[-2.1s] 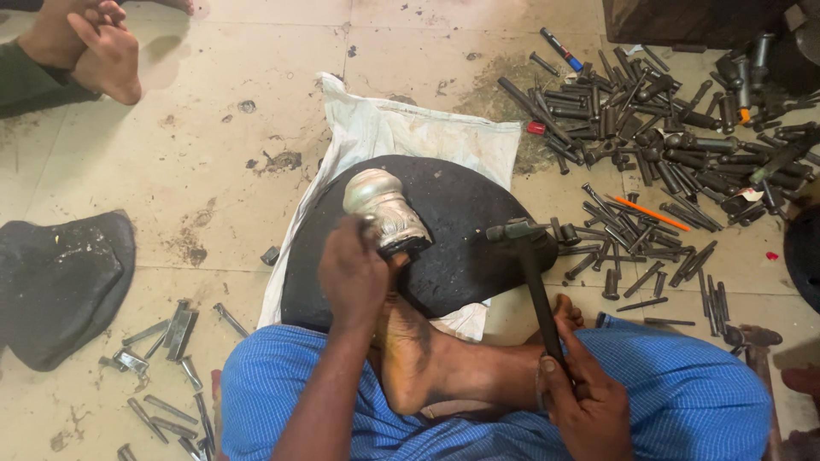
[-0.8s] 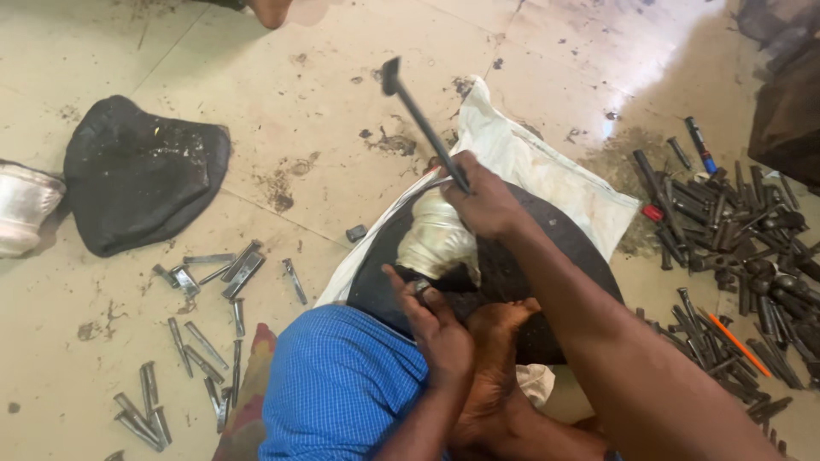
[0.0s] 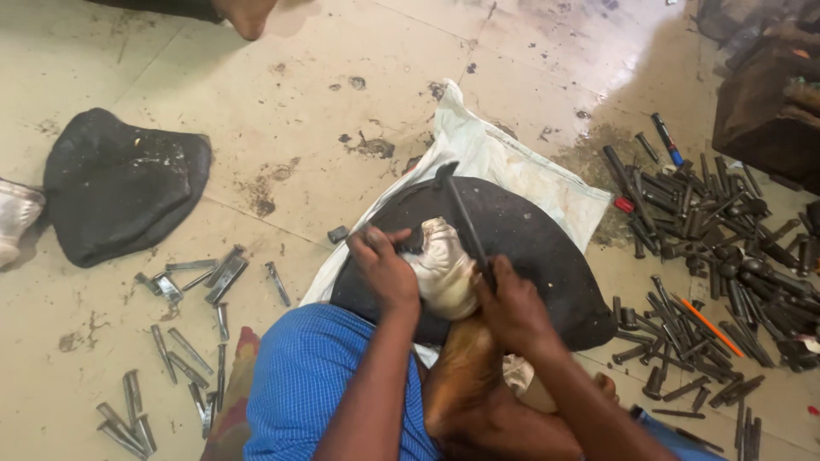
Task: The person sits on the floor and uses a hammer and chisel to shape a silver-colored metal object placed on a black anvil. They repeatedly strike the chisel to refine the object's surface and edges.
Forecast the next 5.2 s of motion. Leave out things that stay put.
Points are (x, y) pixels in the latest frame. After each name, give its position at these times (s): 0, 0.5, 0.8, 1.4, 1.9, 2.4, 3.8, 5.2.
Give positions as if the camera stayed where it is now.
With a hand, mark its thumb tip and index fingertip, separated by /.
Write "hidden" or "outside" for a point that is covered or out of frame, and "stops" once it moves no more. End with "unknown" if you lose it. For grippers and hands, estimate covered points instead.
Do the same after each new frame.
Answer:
black-handled hammer: (464, 220) (509, 284) (534, 331) (564, 312) (536, 279) (561, 294) (483, 325) (512, 324)
embossed silver vessel: (443, 269) (441, 311) (419, 307) (427, 315) stops
short wide steel chisel: (373, 237) (419, 227) (369, 228) (398, 248) (419, 261) (425, 276) (438, 291) (460, 302)
left hand: (369, 219)/(375, 218) (421, 195)/(432, 214) (376, 207)/(378, 216) (409, 260)/(412, 246) (420, 268)/(423, 252) (432, 279)/(428, 268) (432, 290)/(439, 278) (440, 301)/(462, 289)
right hand: (477, 280)/(488, 279) (493, 364)/(491, 347) (530, 413)/(524, 389) (567, 421)/(577, 384) (577, 421)/(592, 351) (592, 395)/(609, 348) (559, 423)/(542, 372) (554, 409)/(562, 379)

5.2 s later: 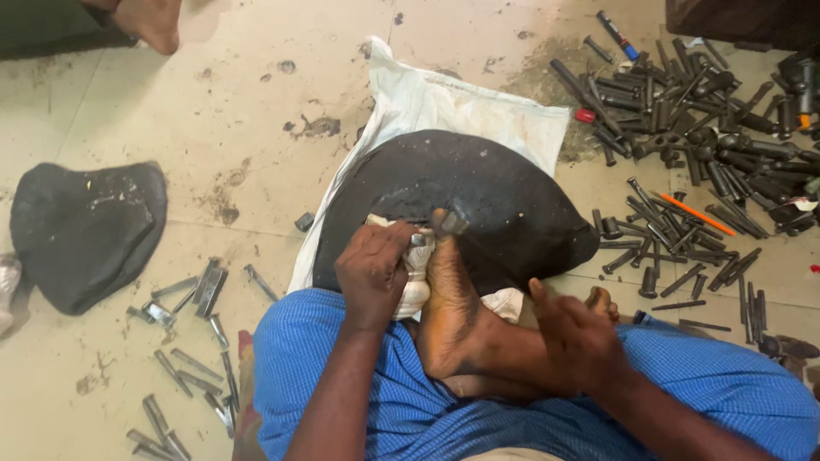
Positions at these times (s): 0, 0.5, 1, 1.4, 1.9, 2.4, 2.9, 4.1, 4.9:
black-handled hammer: (484, 252) (558, 270) (469, 217) (457, 197) (465, 232) (471, 248) (489, 207) (351, 141) (382, 124)
short wide steel chisel: (416, 241) (316, 219) (371, 225) (385, 225) (404, 232) (371, 218) (343, 207) (344, 204) (343, 199)
left hand: (399, 245)/(413, 227) (331, 221)/(324, 209) (373, 228)/(374, 219) (388, 223)/(385, 215) (397, 232)/(403, 222) (398, 246)/(414, 226) (354, 210)/(350, 202) (351, 205)/(356, 198) (350, 198)/(353, 191)
right hand: (541, 321)/(542, 291) (550, 329)/(559, 293) (542, 304)/(522, 251) (519, 281)/(504, 229) (527, 303)/(512, 262) (516, 316)/(516, 275) (524, 280)/(524, 220) (423, 208)/(401, 160) (454, 192)/(437, 135)

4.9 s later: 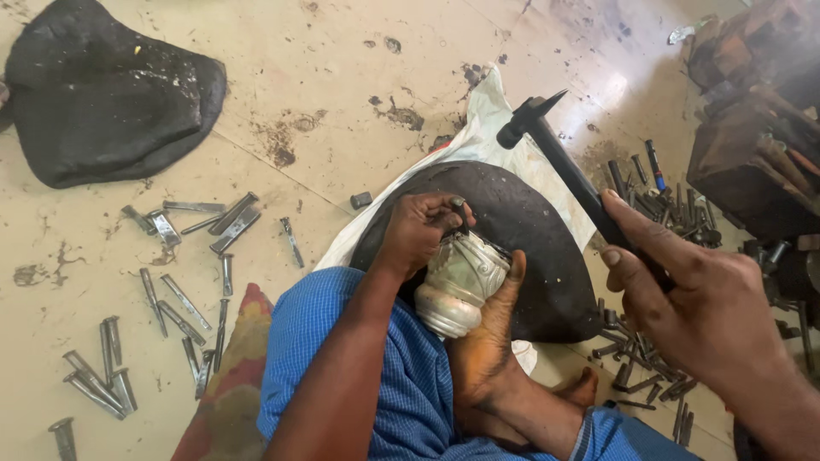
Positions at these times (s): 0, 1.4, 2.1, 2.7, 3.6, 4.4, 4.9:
black-handled hammer: (568, 173) hidden (593, 143) (565, 232) (580, 314) (592, 339) (566, 330)
short wide steel chisel: (459, 213) (462, 217) (468, 225) (482, 241) hidden (544, 285) (549, 289)
left hand: (465, 214)/(475, 210) (464, 221)/(472, 215) (476, 232)/(482, 223) (478, 239)/(484, 235) (482, 258)/(490, 253) (509, 278)/(531, 270) (507, 287)/(535, 278)
right hand: (619, 265)/(620, 208) (665, 190)/(649, 179) (613, 250)/(614, 197) (607, 328)/(609, 269) (613, 377)/(628, 342) (611, 383)/(628, 363) (586, 380)/(599, 354)

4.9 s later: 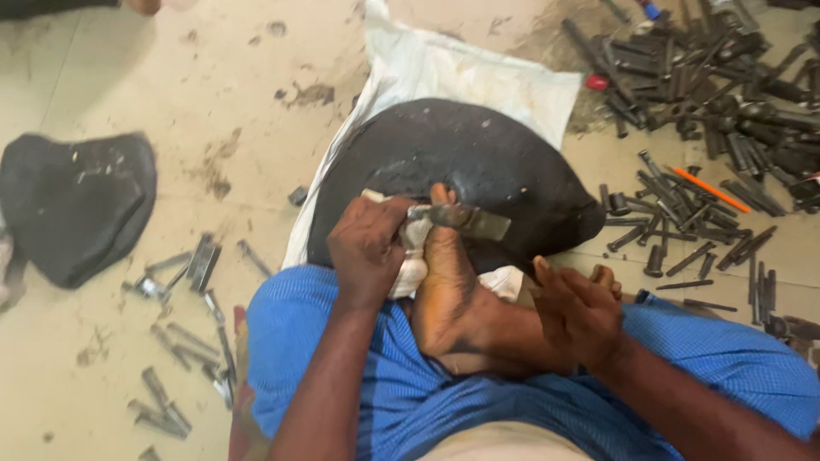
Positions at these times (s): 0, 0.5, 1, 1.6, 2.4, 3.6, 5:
black-handled hammer: (493, 239) (538, 236) (537, 233) (561, 212) (511, 201) (501, 213) (566, 212)
short wide steel chisel: (415, 213) (200, 298) (186, 332) (172, 368) stops
slim steel chisel: (214, 307) (213, 301) (211, 295) (317, 216) (405, 194) (393, 182) (419, 209)
left hand: (396, 224)/(414, 204) (216, 291)/(206, 285) (197, 301)/(183, 300) (332, 216)/(325, 198) (407, 205)/(408, 187) (398, 195)/(399, 178) (416, 218)/(420, 202)
right hand: (536, 283)/(529, 253) (572, 279)/(564, 253) (560, 272)/(559, 256) (566, 288)/(565, 259) (555, 300)/(558, 255) (546, 303)/(538, 268) (559, 305)/(563, 271)

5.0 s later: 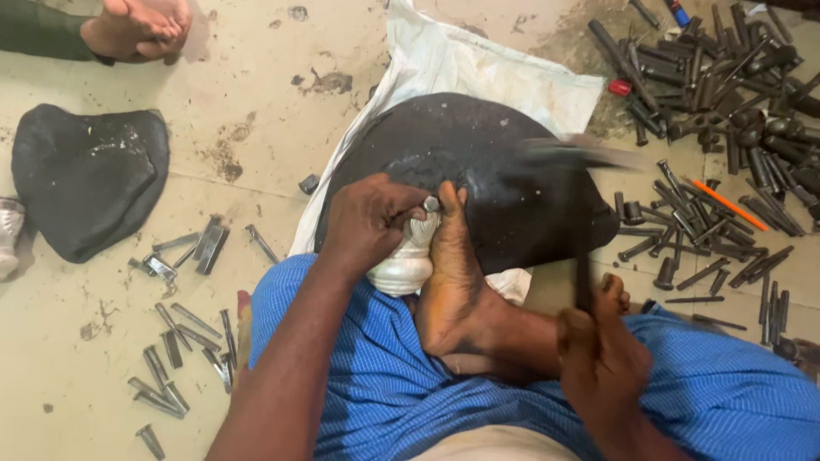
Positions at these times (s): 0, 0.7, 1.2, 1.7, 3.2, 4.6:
black-handled hammer: (580, 218) (613, 155) (602, 186) (595, 200) (494, 233) (450, 117)
embossed silver vessel: (404, 254) (404, 254) (404, 254) (404, 254) (394, 243) (426, 197)
slim steel chisel: (429, 205) (418, 190) (421, 196) (418, 193) (339, 188) (360, 210)
left hand: (426, 214)/(431, 198) (417, 200)/(417, 187) (418, 204)/(420, 188) (417, 199)/(416, 186) (346, 190)/(345, 187) (364, 207)/(362, 214)
right hand: (566, 313)/(572, 279) (617, 291)/(613, 262) (605, 302)/(605, 275) (590, 301)/(595, 273) (483, 326)/(482, 297) (441, 188)/(456, 174)

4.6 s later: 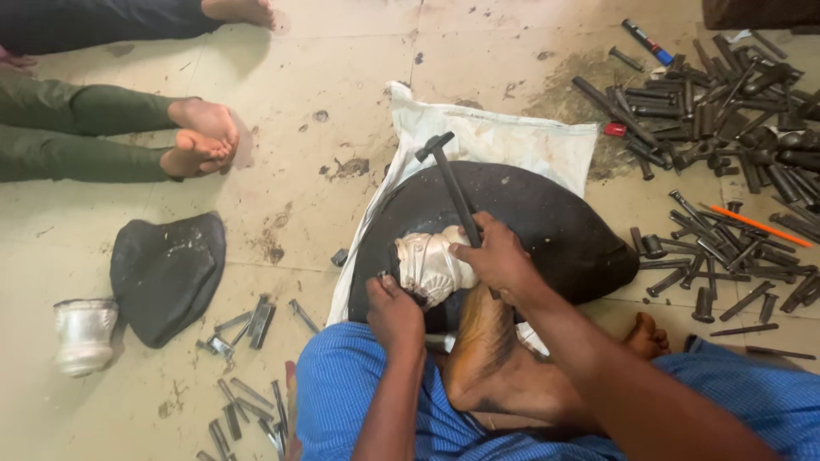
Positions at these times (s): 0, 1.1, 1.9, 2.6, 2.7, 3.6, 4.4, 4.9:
black-handled hammer: (452, 188) (492, 177) (529, 213) (529, 218) (535, 205) (474, 263) (467, 277) (577, 313)
embossed silver vessel: (436, 265) (450, 249) stops
slim steel chisel: (384, 279) (363, 259) (434, 237) (428, 231) (430, 233) (417, 246) (415, 261) (356, 310)
left hand: (387, 277)/(387, 283) (373, 261)/(370, 252) (432, 242)/(425, 211) (424, 235)/(414, 196) (426, 238)/(416, 198) (418, 255)/(402, 217) (423, 262)/(402, 227) (356, 301)/(347, 289)
right hand: (453, 251)/(467, 236) (504, 250)/(509, 225) (586, 303)/(586, 256) (601, 326)/(598, 274) (607, 322)/(606, 268) (574, 338)/(537, 291) (578, 344)/(539, 301) (607, 372)/(605, 345)

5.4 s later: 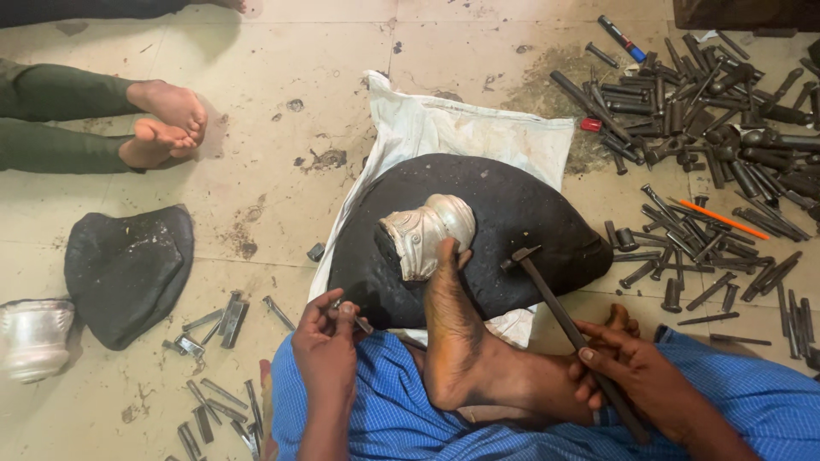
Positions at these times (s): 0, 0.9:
left hand: (349, 304)/(342, 292) (419, 287)/(383, 199)

